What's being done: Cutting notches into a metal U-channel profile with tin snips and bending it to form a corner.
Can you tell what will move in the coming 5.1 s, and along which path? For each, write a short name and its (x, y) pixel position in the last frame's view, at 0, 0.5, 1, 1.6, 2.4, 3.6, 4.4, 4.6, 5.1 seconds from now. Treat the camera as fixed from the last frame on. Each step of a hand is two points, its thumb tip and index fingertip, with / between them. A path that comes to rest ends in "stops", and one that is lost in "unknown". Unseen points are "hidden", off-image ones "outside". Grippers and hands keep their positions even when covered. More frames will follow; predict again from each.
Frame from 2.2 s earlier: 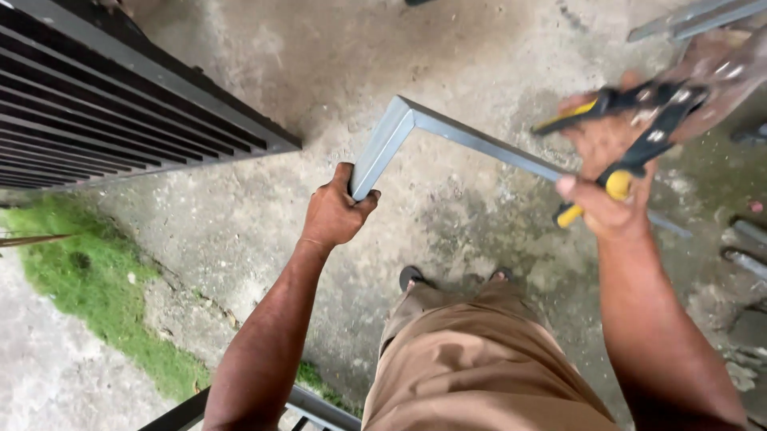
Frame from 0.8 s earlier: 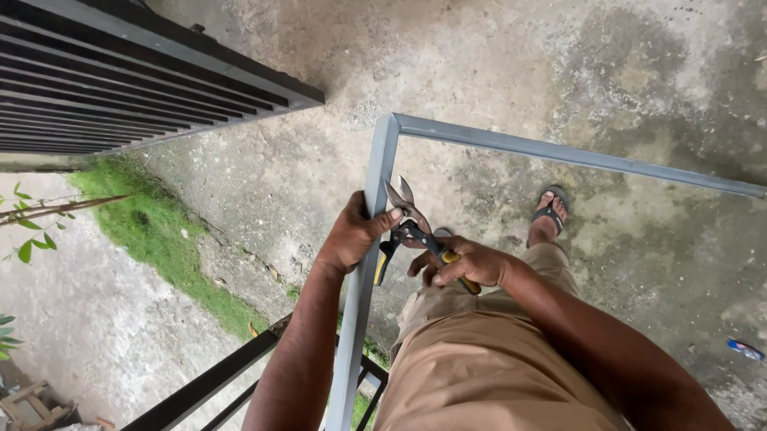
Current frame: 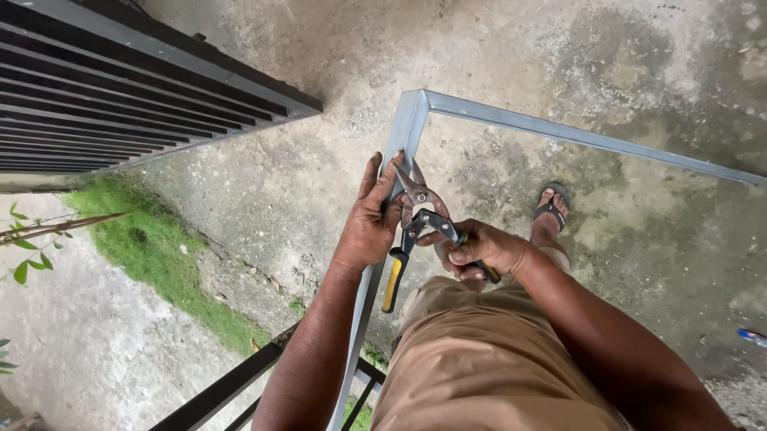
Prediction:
bent gray metal channel: (416, 101) (407, 107) (406, 115) (404, 101) (453, 20) (405, 96) (409, 121) (404, 129) (395, 120)
yellow and black tin snips: (423, 218) (420, 214) (608, 150) (646, 169) (466, 164) (425, 210) (498, 192) (484, 206) (430, 198)
left hand: (404, 197)/(401, 158) (402, 195)/(393, 157) (417, 218)/(377, 156) (411, 205)/(379, 143) (422, 147)/(442, 130) (403, 166)/(403, 167) (393, 238)/(386, 166) (383, 244)/(377, 174) (369, 235)/(363, 174)
right hand: (451, 261)/(430, 248) (439, 244)/(439, 243) (607, 206)/(591, 213) (626, 185)/(620, 187) (489, 188)/(498, 207) (474, 262)/(430, 251) (502, 252)/(507, 209) (489, 266)/(491, 217) (444, 245)/(427, 189)

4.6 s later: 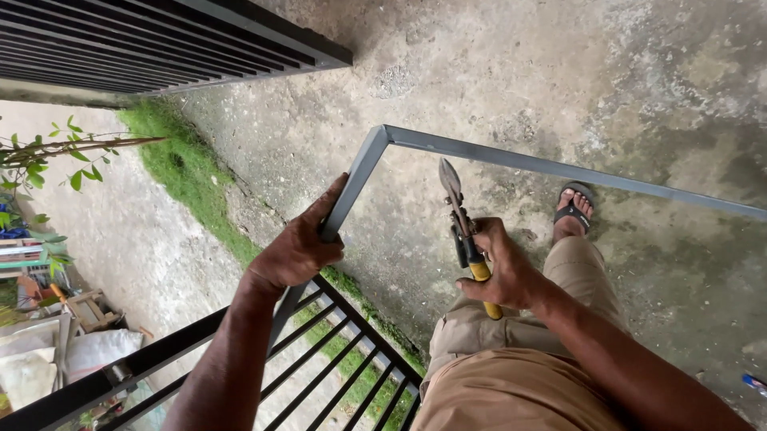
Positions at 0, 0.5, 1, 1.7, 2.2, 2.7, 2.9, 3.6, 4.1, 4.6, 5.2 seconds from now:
yellow and black tin snips: (463, 221) (408, 204) (400, 195) (398, 196) (398, 196) (398, 192) (396, 192) (397, 195) (398, 192) (400, 190) (397, 202)
left hand: (338, 253)/(347, 178) (328, 239)/(340, 171) (343, 247)/(348, 174) (343, 251)/(347, 179) (342, 248)/(347, 176) (345, 246)/(349, 175) (347, 246)/(350, 175) (346, 244)/(351, 171) (347, 238)/(353, 170) (348, 238)/(355, 169) (352, 245)/(355, 179)
right hand: (453, 285)/(468, 235) (411, 256)/(408, 193) (391, 252)/(390, 191) (388, 251)/(389, 191) (391, 251)/(388, 197) (390, 247)/(392, 187) (391, 246)/(392, 187) (390, 248)/(390, 188) (393, 242)/(394, 183) (401, 236)/(404, 182) (391, 252)/(392, 194)

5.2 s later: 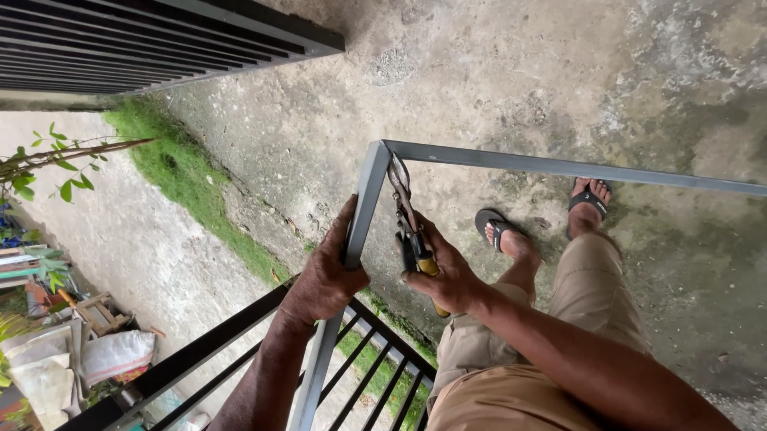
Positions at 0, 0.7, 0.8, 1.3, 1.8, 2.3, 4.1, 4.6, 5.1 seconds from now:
bent gray metal channel: (380, 150) (376, 162) (377, 162) (377, 159) (376, 166) (374, 167) (378, 188) (369, 154) (372, 164)
yellow and black tin snips: (409, 220) (405, 226) (406, 225) (405, 228) (410, 231) (410, 232) (753, 192) hidden hidden
left hand: (363, 277)/(361, 200) (365, 286)/(360, 211) (365, 285)/(361, 208) (373, 284)/(362, 208) (371, 291)/(359, 217) (367, 291)/(354, 221) (294, 247)/(314, 238) (292, 199)/(316, 181) (295, 204)/(324, 173)
right hand: (405, 277)/(403, 211) (403, 275)/(403, 209) (405, 273)/(404, 207) (403, 282)/(399, 218) (418, 282)/(411, 224) (417, 285)/(407, 231) (686, 206)/(672, 206) unknown

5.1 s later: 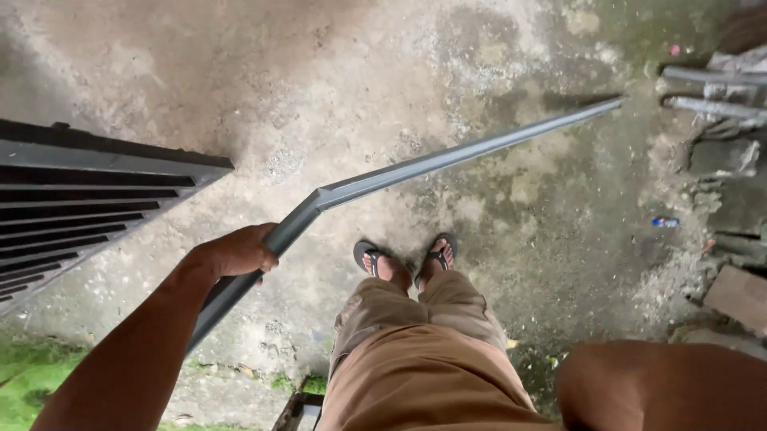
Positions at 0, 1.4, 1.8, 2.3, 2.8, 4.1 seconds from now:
bent gray metal channel: (321, 198) (340, 273) (341, 276) stops
left hand: (269, 266)/(280, 232) (265, 324)/(293, 290) (266, 326)/(294, 293) stops
right hand: outside (309, 364)/(338, 322) (302, 365)/(333, 324) (303, 369)/(334, 329) (306, 366)/(335, 329) (301, 359)/(334, 321)

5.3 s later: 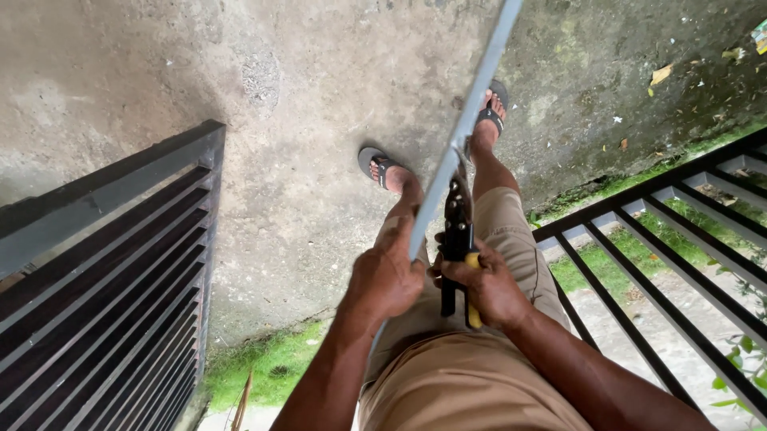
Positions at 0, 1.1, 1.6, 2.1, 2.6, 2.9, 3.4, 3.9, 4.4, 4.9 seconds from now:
bent gray metal channel: (455, 145) (451, 139) (450, 139) (453, 140) (450, 142) (459, 142) (460, 142) (429, 121) (416, 118) (415, 122)
yellow and black tin snips: (458, 213) (454, 218) (458, 216) (463, 217) (463, 218) (471, 218) (475, 218) (445, 200) stops
left hand: (417, 270)/(414, 210) (417, 260)/(414, 201) (413, 259)/(412, 202) (415, 259)/(414, 202) (420, 260)/(416, 206) (450, 239)/(427, 202) (409, 220)/(403, 190) (459, 329)/(468, 252) (486, 304)/(460, 240) (496, 285)/(468, 227)
right hand: (432, 266)/(436, 246) (452, 269)/(453, 246) (459, 266)/(469, 233) (454, 266)/(456, 233) (450, 263)/(453, 228) (465, 268)/(466, 242) (460, 271)/(464, 246) (436, 245)/(441, 224) (419, 237)/(426, 217) (431, 246)/(437, 227)

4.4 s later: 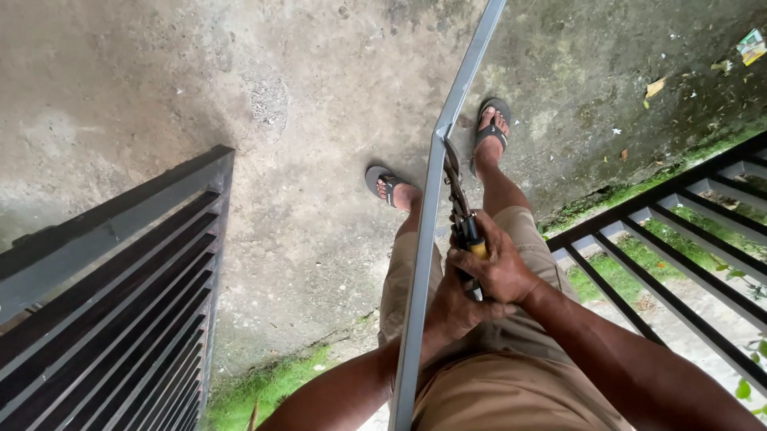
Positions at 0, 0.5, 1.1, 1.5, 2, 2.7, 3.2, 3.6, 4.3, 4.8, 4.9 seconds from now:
bent gray metal channel: (440, 133) (438, 137) (441, 135) (442, 137) (446, 137) (450, 138) (451, 139) (453, 142) (448, 139) (461, 133) (454, 130)
yellow and black tin snips: (463, 210) (466, 208) (474, 204) (476, 206) (486, 198) (480, 205) (480, 208) (482, 209) (476, 209) (484, 202) (480, 204)
left hand: (522, 314)/(488, 250) (534, 293)/(495, 237) (514, 279)/(497, 233) (402, 272)/(437, 226) (412, 256)/(429, 233) (418, 252)/(431, 235) (419, 252)/(431, 237) (436, 242)/(458, 230) (529, 291)/(506, 232) (423, 233)/(435, 237) (391, 248)/(445, 214)
right hand: (446, 250)/(450, 230) (458, 259)/(462, 240) (465, 248)/(467, 228) (467, 252)/(470, 237) (485, 237)/(473, 220) (470, 257)/(469, 240) (472, 257)/(474, 243) (473, 257)/(473, 239) (469, 252)/(469, 233) (487, 250)/(488, 233) (485, 250)/(484, 234)

